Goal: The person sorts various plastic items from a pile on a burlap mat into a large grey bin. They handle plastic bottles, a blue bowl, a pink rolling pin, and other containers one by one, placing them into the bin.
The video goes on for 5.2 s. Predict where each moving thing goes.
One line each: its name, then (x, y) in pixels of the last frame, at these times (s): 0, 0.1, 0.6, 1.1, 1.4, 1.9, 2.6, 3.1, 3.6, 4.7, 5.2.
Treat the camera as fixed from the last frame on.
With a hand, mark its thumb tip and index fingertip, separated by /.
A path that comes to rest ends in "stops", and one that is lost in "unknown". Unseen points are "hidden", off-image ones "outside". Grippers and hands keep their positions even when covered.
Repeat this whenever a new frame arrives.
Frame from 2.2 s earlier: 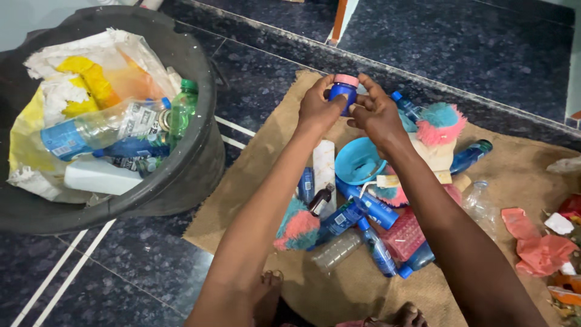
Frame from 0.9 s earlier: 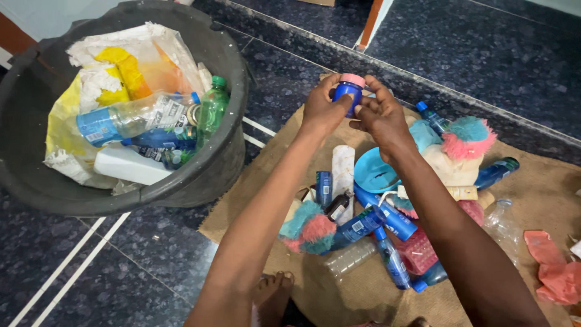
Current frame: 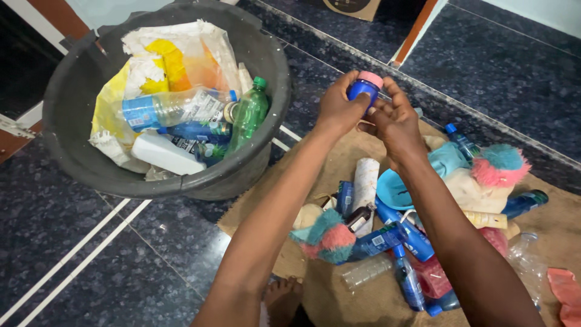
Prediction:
small blue jar with pink lid: (365, 89) (362, 88) (346, 77) (307, 64) (278, 65) (241, 85) (234, 99) (231, 85) hidden (231, 95) (231, 95)
large clear bottle with light blue label: (174, 108) (174, 108) (174, 108) (174, 108) (174, 108) (174, 108) (174, 108) (174, 108) (174, 108) (175, 86) (182, 87)
left hand: (364, 94)/(356, 72) (362, 93)/(355, 72) (343, 84)/(333, 60) (304, 70)/(293, 47) (271, 67)/(260, 48) (231, 79)/(230, 71) (222, 89)/(218, 84) (224, 76)/(222, 76) (220, 63)/(200, 58) (168, 101)/(153, 80) (191, 105)/(191, 71)
right hand: (370, 110)/(385, 79) (366, 109)/(381, 78) (345, 100)/(361, 67) (310, 93)/(322, 56) (281, 93)/(290, 56) (246, 104)/(248, 65) (234, 125)/(233, 79) (222, 107)/(225, 58) (239, 92)/(224, 79) (230, 111)/(215, 102) (232, 113)/(221, 94)

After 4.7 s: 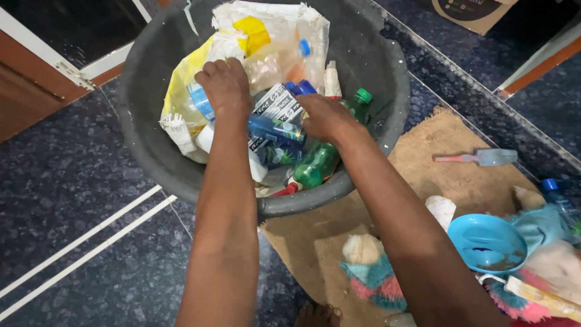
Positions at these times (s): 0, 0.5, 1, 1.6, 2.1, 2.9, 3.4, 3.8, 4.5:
large clear bottle with light blue label: (251, 74) (259, 77) (260, 83) (257, 90) stops
left hand: (239, 90)/(230, 63) (263, 100)/(273, 62) (277, 124)/(281, 82) (303, 115)/(296, 74) (282, 97)/(282, 90) (317, 121)/(326, 76) (422, 119)/(424, 115) (525, 153)/(508, 149) (491, 229)/(483, 221)
right hand: (310, 120)/(294, 104) (310, 122)/(301, 96) (307, 125)/(298, 99) (307, 112)/(301, 81) (318, 111)/(312, 102) (346, 137)/(341, 114) (429, 156)/(429, 129) (496, 194)/(495, 174) (512, 242)/(513, 221)

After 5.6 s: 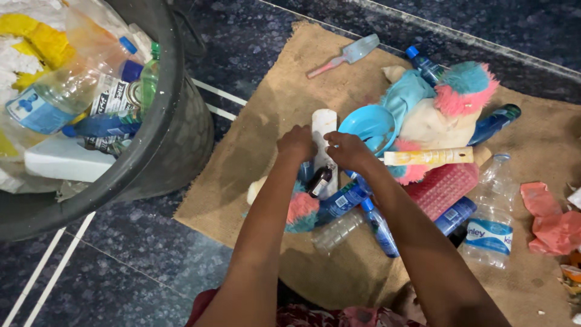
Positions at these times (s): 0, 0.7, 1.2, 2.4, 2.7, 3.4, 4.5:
slim blue hair oil bottle: (306, 172) (308, 167) (307, 168) (300, 106) (307, 86) (348, 68) (329, 67)
left hand: (313, 147)/(308, 134) (312, 144)/(303, 140) (313, 146)/(303, 142) (307, 108)/(293, 96) (313, 88)/(297, 76) (340, 91)/(333, 77) (336, 74)/(323, 61)
right hand: (328, 149)/(326, 137) (320, 153)/(317, 143) (312, 150)/(312, 148) (309, 124)/(305, 110) (317, 107)/(312, 100) (348, 82)/(349, 75) (329, 94)/(333, 62)

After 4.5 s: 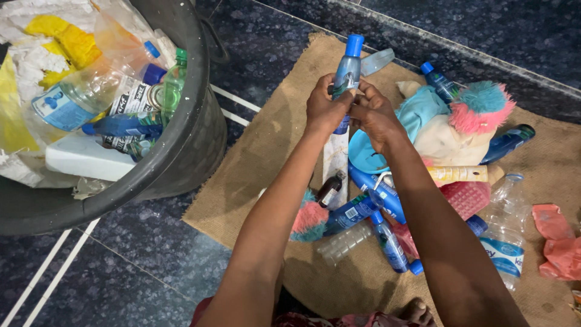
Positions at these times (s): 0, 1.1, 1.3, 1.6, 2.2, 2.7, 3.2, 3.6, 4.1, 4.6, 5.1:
slim blue hair oil bottle: (347, 84) (348, 82) (347, 82) (346, 81) (340, 78) (335, 74) (322, 66) (300, 53) (241, 24) (164, 26) (86, 58)
left hand: (352, 91)/(339, 78) (349, 90)/(347, 70) (346, 94)/(345, 69) (348, 95)/(346, 69) (346, 87)/(332, 68) (340, 83)/(327, 63) (325, 76)/(311, 56) (306, 62)/(290, 42) (241, 25)/(233, 6) (152, 11)/outside (82, 61)/(80, 48)
right hand: (345, 110)/(349, 79) (350, 104)/(355, 80) (349, 104)/(354, 81) (348, 103)/(355, 80) (344, 99)/(349, 77) (340, 96)/(346, 73) (325, 91)/(330, 67) (304, 82)/(305, 56) (250, 68)/(253, 25) (169, 86)/(167, 27) (114, 115)/(96, 62)

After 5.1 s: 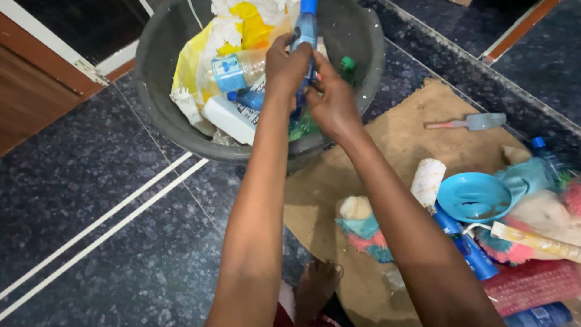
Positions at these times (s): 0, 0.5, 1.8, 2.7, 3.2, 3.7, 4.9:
slim blue hair oil bottle: (304, 45) (265, 70) (279, 106) stops
left hand: (307, 47)/(297, 37) (269, 74)/(255, 71) (328, 42)/(325, 36) (474, 79)/(474, 70) (461, 132)/(455, 139) (423, 164)/(415, 167) (400, 182)/(392, 193)
right hand: (307, 91)/(314, 51) (296, 117)/(291, 83) (325, 100)/(322, 65) (457, 123)/(449, 102) (439, 161)/(442, 141) (411, 191)/(410, 183) (388, 201)/(388, 188)

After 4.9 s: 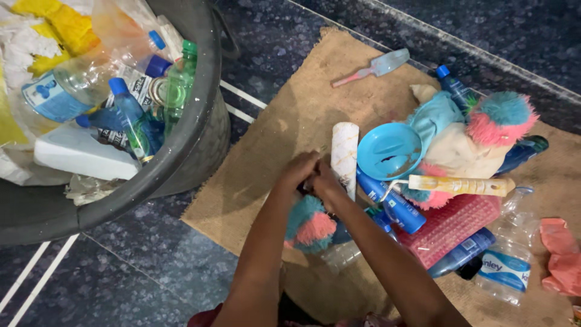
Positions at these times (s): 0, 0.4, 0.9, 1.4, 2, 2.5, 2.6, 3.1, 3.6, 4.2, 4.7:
small brown bottle with white cap: (309, 182) (329, 143) (352, 113) (337, 61) (103, 34) (38, 63) (51, 70) (43, 120) (87, 99) (98, 92) hidden
left hand: (317, 151)/(316, 164) (333, 118)/(330, 133) (344, 89)/(344, 87) (322, 32)/(319, 19) outside outside (115, 9)/(133, 1) (93, 30)/(127, 45) (95, 50)/(120, 54) (106, 69)/(119, 72) (101, 69)/(113, 68)
right hand: (307, 180)/(305, 164) (332, 142)/(331, 124) (357, 107)/(360, 86) (342, 84)/(349, 40) (202, 99)/(191, 26) (149, 119)/(134, 56) (139, 121)/(124, 63) (115, 151)/(95, 96) (135, 111)/(119, 77) (105, 140)/(95, 112) (109, 137)/(94, 98)

